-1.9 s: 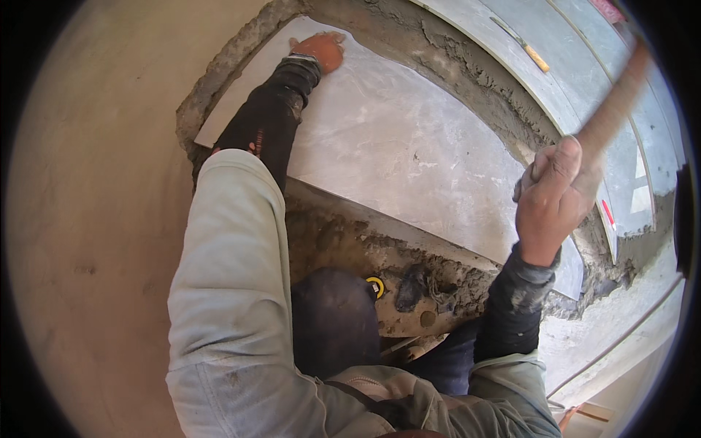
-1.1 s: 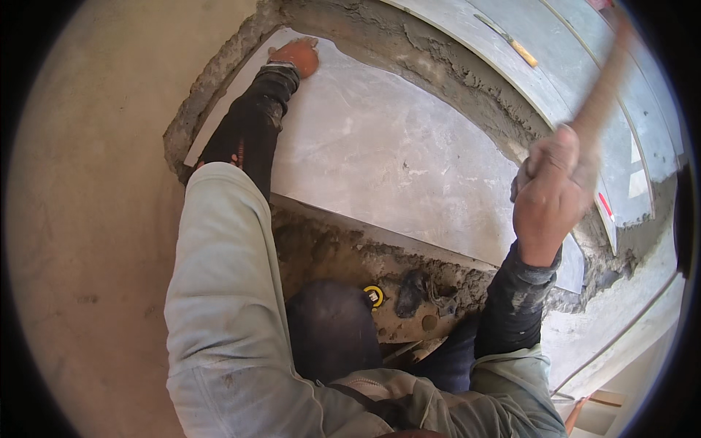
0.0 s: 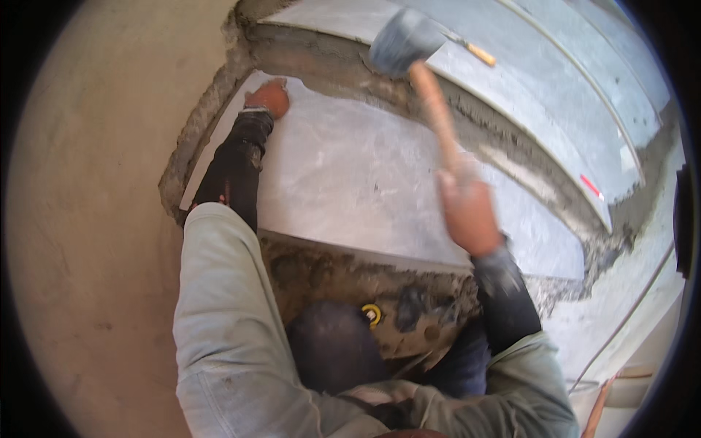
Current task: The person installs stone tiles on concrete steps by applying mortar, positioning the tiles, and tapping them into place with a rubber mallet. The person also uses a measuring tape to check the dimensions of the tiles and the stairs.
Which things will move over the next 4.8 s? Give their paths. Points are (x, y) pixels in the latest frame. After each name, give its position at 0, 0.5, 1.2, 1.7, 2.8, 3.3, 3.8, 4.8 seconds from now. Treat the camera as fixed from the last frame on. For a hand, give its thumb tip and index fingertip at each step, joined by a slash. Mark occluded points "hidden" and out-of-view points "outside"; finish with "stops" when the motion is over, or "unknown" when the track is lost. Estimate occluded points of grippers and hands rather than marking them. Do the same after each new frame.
rubber mallet with wooden handle: (423, 79) (506, 64) (434, 104) (666, 242) (539, 187) (582, 191) (607, 240) (581, 256)
left hand: (279, 91)/(280, 79) (276, 91)/(276, 80) (281, 89)/(282, 78) (369, 146)/(368, 128) (387, 142)/(386, 124) (381, 141)/(380, 122) (373, 134)/(373, 117) (480, 190)/(484, 173)
right hand: (444, 181)/(455, 175) (496, 163)/(503, 165) (455, 206)/(466, 195) (597, 275)/(574, 256) (542, 266)/(543, 257) (563, 256)/(557, 257) (575, 281)/(574, 274) (562, 303)/(561, 308)

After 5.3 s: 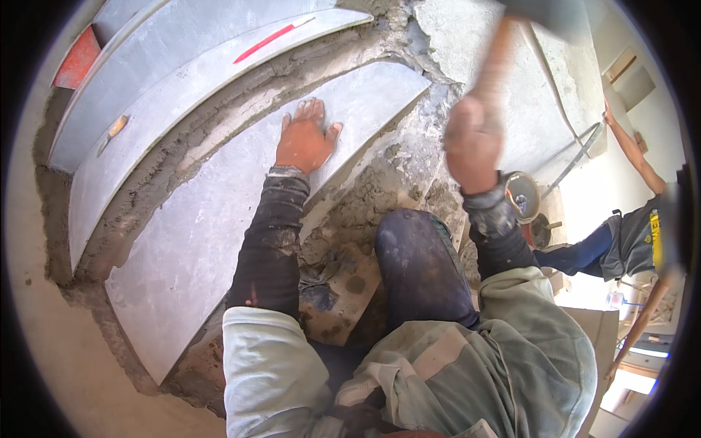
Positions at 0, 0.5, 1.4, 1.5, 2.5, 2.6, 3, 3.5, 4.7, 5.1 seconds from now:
rubber mallet with wooden handle: (504, 38) (391, 79) (401, 65) (464, 50) (366, 101) (388, 47) (324, 106) (306, 72) (504, 192) (465, 222)
left hand: (339, 126)/(319, 102) (342, 124)/(323, 100) (337, 116)/(318, 96) (330, 118)/(310, 98) (330, 112)/(318, 95) (325, 117)/(313, 101) (252, 156)/(240, 140) (253, 157)/(243, 141) (245, 163)/(228, 150) (318, 290)/(311, 268)
right hand: (455, 104)/(451, 114) (421, 118)/(428, 115) (419, 131)/(425, 131) (440, 120)/(438, 123) (407, 145)/(418, 150) (415, 133)/(422, 142) (383, 166)/(387, 167) (358, 165)/(372, 163) (475, 218)/(473, 217) (462, 249)/(469, 245)

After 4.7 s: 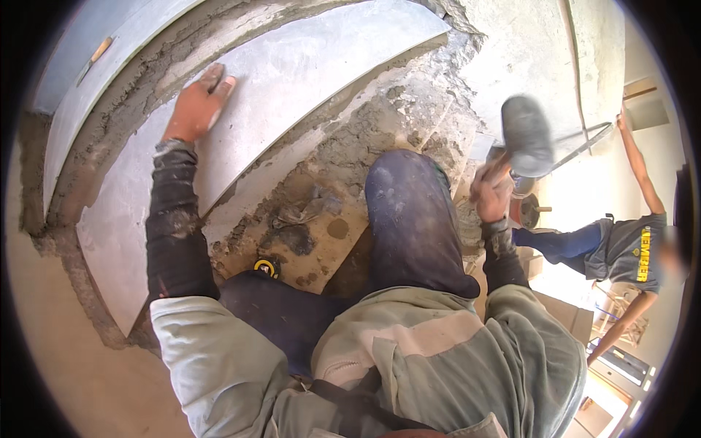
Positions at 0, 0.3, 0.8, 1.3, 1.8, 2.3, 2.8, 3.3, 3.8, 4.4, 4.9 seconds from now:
rubber mallet with wooden handle: (513, 155) (458, 185) (459, 171) hidden hidden hidden hidden hidden hidden hidden hidden
yellow and black tape measure: (266, 268) (269, 267) (274, 265) (296, 261) (339, 254) (347, 188) (182, 95) (24, 185) (65, 201) (78, 178) (31, 148)
left hand: (233, 81)/(216, 70) (298, 227)/(293, 200) (282, 278)/(261, 265) (293, 263)/(279, 259) (308, 255)/(338, 237) (328, 187)/(318, 136) (178, 196)/(157, 201) (208, 173)/(165, 173) (185, 170)/(174, 168) (148, 172)/(127, 194) (154, 185)/(139, 188)
right hand: (478, 176)/(476, 175) (451, 211)/(458, 209) (450, 179)/(447, 187) (389, 177)/(391, 152) (335, 270)/(309, 214) (331, 213)/(311, 144) (233, 80)/(146, 100) unknown

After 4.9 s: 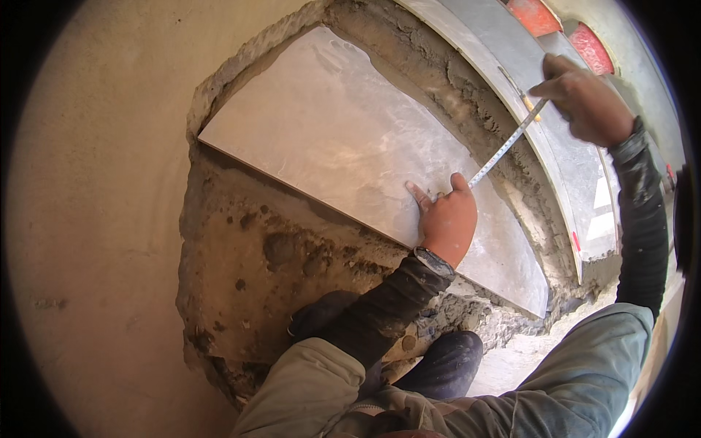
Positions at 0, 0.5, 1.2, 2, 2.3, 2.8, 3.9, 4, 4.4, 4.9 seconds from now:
yellow and black tape measure: (556, 88) (416, 27) (350, 13) (347, 15) (352, 19) (601, 137) (567, 282) stops
left hand: (454, 201)/(446, 179) (470, 219)/(453, 173) (466, 219)/(454, 199) (453, 211)/(451, 198) (469, 216)/(456, 195) (456, 213)/(441, 177) (433, 195)/(420, 156) (431, 194)/(419, 156) unknown
right hand: (570, 105)/(543, 94) outside outside outside outside (604, 142)/(598, 123) (600, 270)/(602, 269) (599, 269)/(602, 269) (600, 268)/(602, 269) (600, 300)/(603, 296)

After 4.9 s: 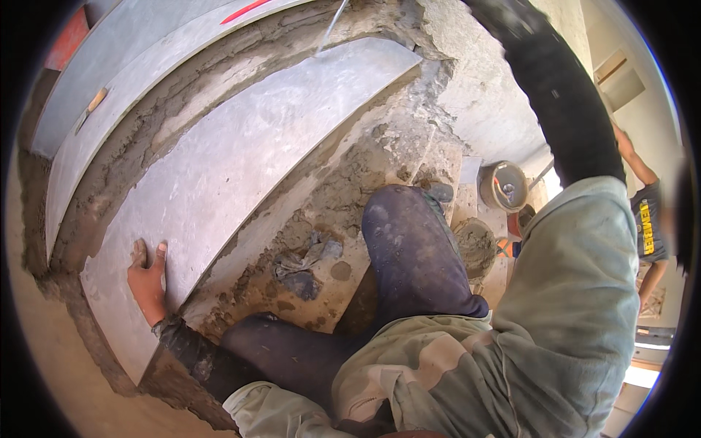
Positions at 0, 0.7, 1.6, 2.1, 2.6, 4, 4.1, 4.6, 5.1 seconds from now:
rubber mallet with wooden handle: (439, 194) (437, 211) (447, 198) (515, 70) (439, 5) (451, 27) (490, 35) (530, 127) (339, 2)
left hand: (161, 245)/(139, 243) (236, 159)/(212, 143) (304, 97)/(271, 79) (311, 103)/(273, 81) (314, 101)/(277, 80) (320, 98)/(276, 81) (321, 101)/(279, 82) (304, 106)/(270, 82) (311, 107)/(274, 82)
right hand: outside (425, 244)/(437, 233) (445, 214)/(449, 222) (484, 100)/(464, 100) (415, 72)/(420, 81) (434, 118)/(435, 113) (442, 122)/(440, 109) (534, 110)/(520, 124) outside

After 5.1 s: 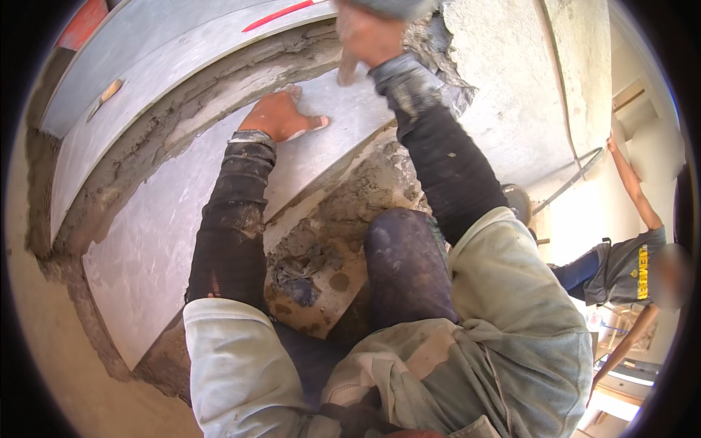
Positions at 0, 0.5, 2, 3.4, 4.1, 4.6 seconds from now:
rubber mallet with wooden handle: (367, 22) (360, 21) (449, 209) stops
yellow and black tape measure: hidden hidden hidden (447, 247) (464, 219) (471, 218)
left hand: (327, 125)/(292, 92) (313, 123)/(279, 94) (380, 293)/(372, 255) (394, 246)/(394, 224) (461, 207)/(455, 194) (450, 218)/(439, 201)
right hand: (335, 7)/outside outside (409, 265)/(408, 253) (434, 253)/(440, 242) (446, 231)/(483, 187) (466, 214)/(501, 180)

